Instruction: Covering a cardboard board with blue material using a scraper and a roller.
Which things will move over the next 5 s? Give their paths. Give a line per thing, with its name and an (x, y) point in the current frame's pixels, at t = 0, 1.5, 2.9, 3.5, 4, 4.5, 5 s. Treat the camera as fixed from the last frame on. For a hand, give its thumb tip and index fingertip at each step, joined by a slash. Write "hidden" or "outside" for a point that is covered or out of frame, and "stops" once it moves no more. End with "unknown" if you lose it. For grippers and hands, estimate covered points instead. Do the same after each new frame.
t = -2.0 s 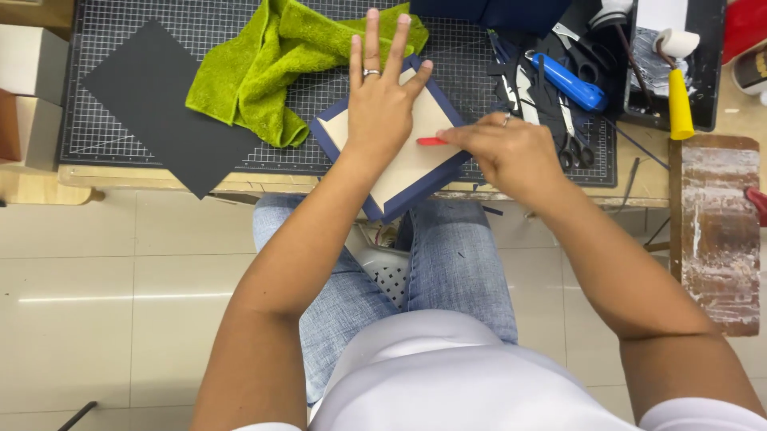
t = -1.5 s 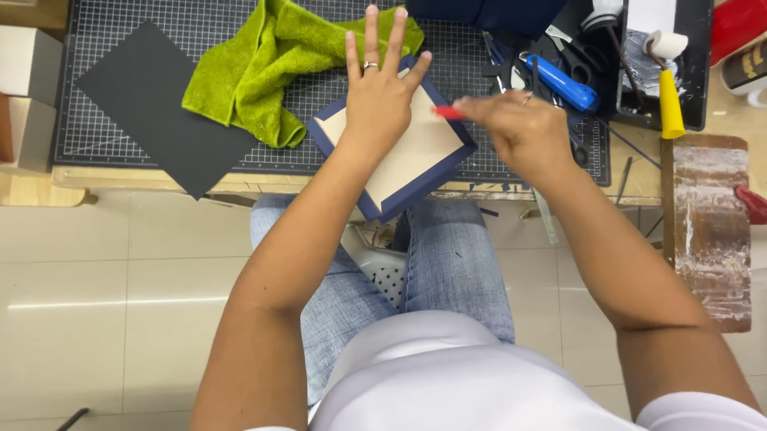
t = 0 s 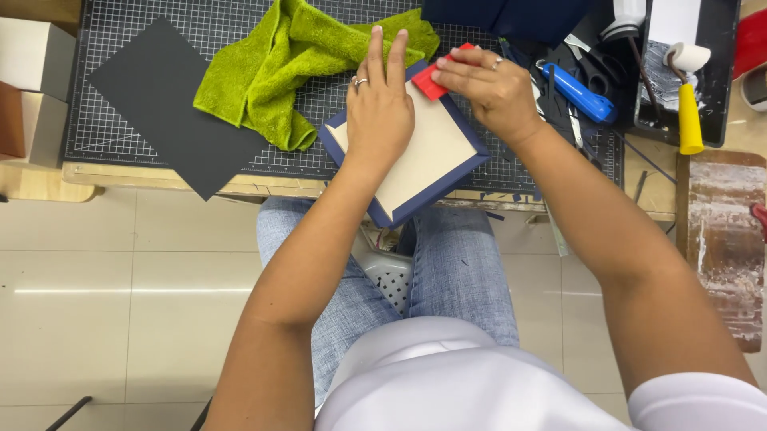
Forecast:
red plastic scraper: (439, 74) (456, 77) (455, 118) (436, 4) (476, 60) (424, 46) (459, 122)
green towel: (288, 67) (288, 67) (435, 53) (401, 13) (342, 50) (305, 33) (308, 55)
left hand: (396, 96)/(400, 33) (388, 96)/(392, 17) (429, 55)/(419, 60) (419, 14)/(416, 7) outside (356, 60)/(348, 26) (407, 80)/(395, 46)
right hand: (463, 71)/(434, 75) (459, 81)/(451, 51) (439, 127)/(451, 101) outside (475, 69)/(475, 27) (438, 48)/(423, 24) (472, 124)/(454, 106)

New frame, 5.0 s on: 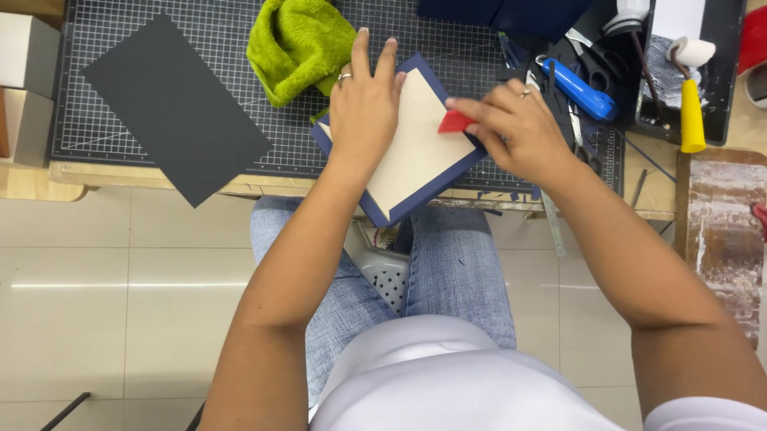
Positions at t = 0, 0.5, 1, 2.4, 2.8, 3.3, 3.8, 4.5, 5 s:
red plastic scraper: (457, 121) (472, 111) (466, 147) (481, 119) (488, 136) (488, 149) (493, 160) (495, 172) (483, 142)
left hand: (403, 76)/(391, 41) (400, 76)/(393, 37) (401, 78)/(394, 37) (425, 72)/(424, 58) stops
right hand: (470, 123)/(452, 104) (484, 118)/(474, 89) (480, 150)/(462, 127) (479, 126)/(474, 92) (487, 141)/(482, 109) (489, 154)/(481, 127) (491, 164)/(481, 139) (491, 178)/(477, 153) (480, 148)/(476, 117)

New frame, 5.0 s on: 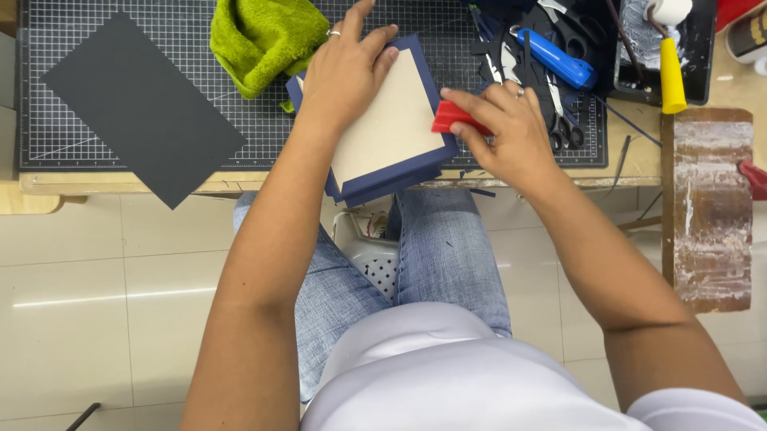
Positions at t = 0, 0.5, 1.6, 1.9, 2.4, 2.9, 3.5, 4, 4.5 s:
red plastic scraper: (457, 117) (451, 121) (457, 118) (461, 128) (464, 126) (425, 33) (428, 25) (455, 116) (451, 109)
left hand: (395, 53)/(393, 29) (396, 53)/(392, 29) (396, 53)/(393, 30) (396, 52)/(393, 28) (396, 53)/(393, 30) (398, 53)/(393, 31) (399, 52)/(387, 44) stops
right hand: (455, 124)/(448, 91) (450, 131)/(444, 97) (455, 125)/(445, 97) (459, 136)/(449, 109) (459, 135)/(452, 108) (420, 38)/(416, 15) (424, 31)/(423, 6) (453, 119)/(446, 97) (450, 118)/(443, 92)

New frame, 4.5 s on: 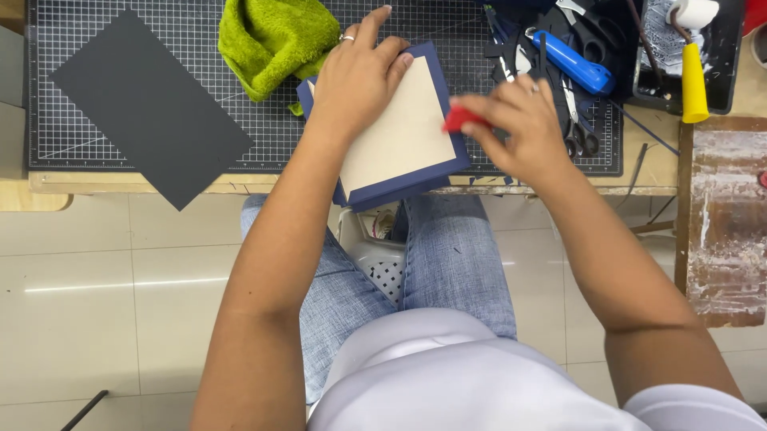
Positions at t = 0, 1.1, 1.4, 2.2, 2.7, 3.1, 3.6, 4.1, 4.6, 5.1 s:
red plastic scraper: (463, 119) (449, 35) (450, 36) (464, 109) (477, 144) (482, 161) (447, 36) (480, 141) (453, 21) (458, 44)
right hand: (462, 127)/(456, 101) (444, 46)/(438, 16) (444, 44)/(438, 13) (461, 116)/(452, 88) (474, 152)/(464, 124) (478, 170)/(466, 141) (440, 39)/(438, 11) (474, 152)/(467, 126) (445, 29)/(454, 1) (456, 47)/(463, 13)

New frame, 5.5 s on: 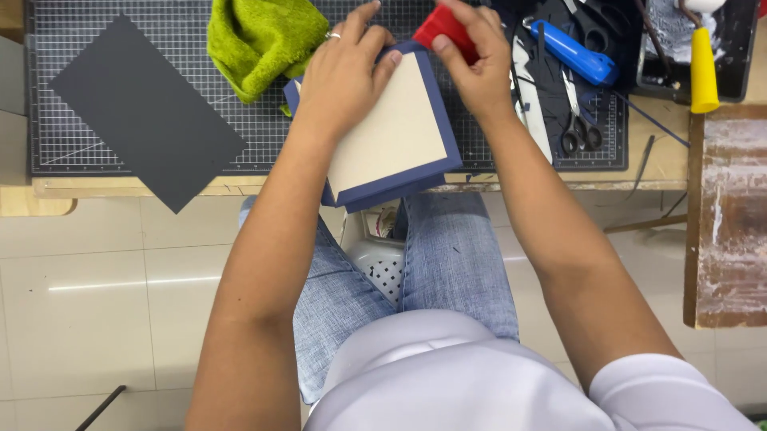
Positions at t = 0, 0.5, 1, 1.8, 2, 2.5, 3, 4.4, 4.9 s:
red plastic scraper: (445, 30) (473, 147) (517, 125) (483, 115) (481, 116) (473, 89) (439, 16) (460, 154) (459, 143)
right hand: (439, 39)/(442, 3) (467, 155)/(465, 128) (498, 143)/(527, 91) (466, 111)/(488, 102) (464, 114)/(486, 103) (456, 93)/(479, 81) outside/(449, 22) (471, 156)/(454, 132) (465, 147)/(449, 121)

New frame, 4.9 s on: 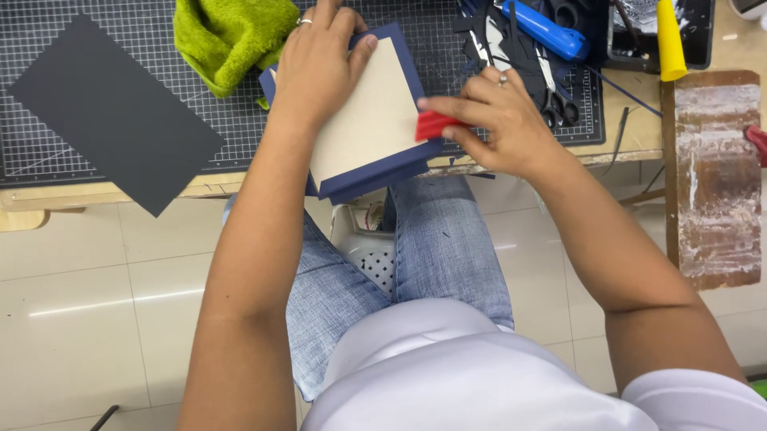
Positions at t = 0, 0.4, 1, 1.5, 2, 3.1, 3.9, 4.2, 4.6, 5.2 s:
red plastic scraper: (437, 125) (450, 135) (459, 151) (473, 129) (437, 53) outside outside (460, 61) (450, 140) (510, 128)
blue-covered box with beige cardboard panel: (350, 110) (351, 110) (351, 107) (351, 106) (353, 110) (352, 109) (353, 108) (352, 110) (353, 108) (370, 134)
left hand: (373, 41)/(356, 36) (374, 42)/(357, 35) (370, 39)/(356, 35) (370, 37)/(355, 33) (370, 39)/(355, 27) (370, 42)/(356, 29) (353, 25)/(353, 19) (259, 101)/(233, 85) (282, 87)/(265, 21) (434, 107)/(469, 92)
right hand: (444, 128)/(425, 103) (453, 144)/(440, 109) (452, 163)/(456, 143) (465, 142)/(472, 112) (432, 65)/(437, 22) (424, 21)/outside (447, 4)/outside (460, 53)/(461, 56) (452, 141)/(447, 133) (505, 139)/(518, 123)

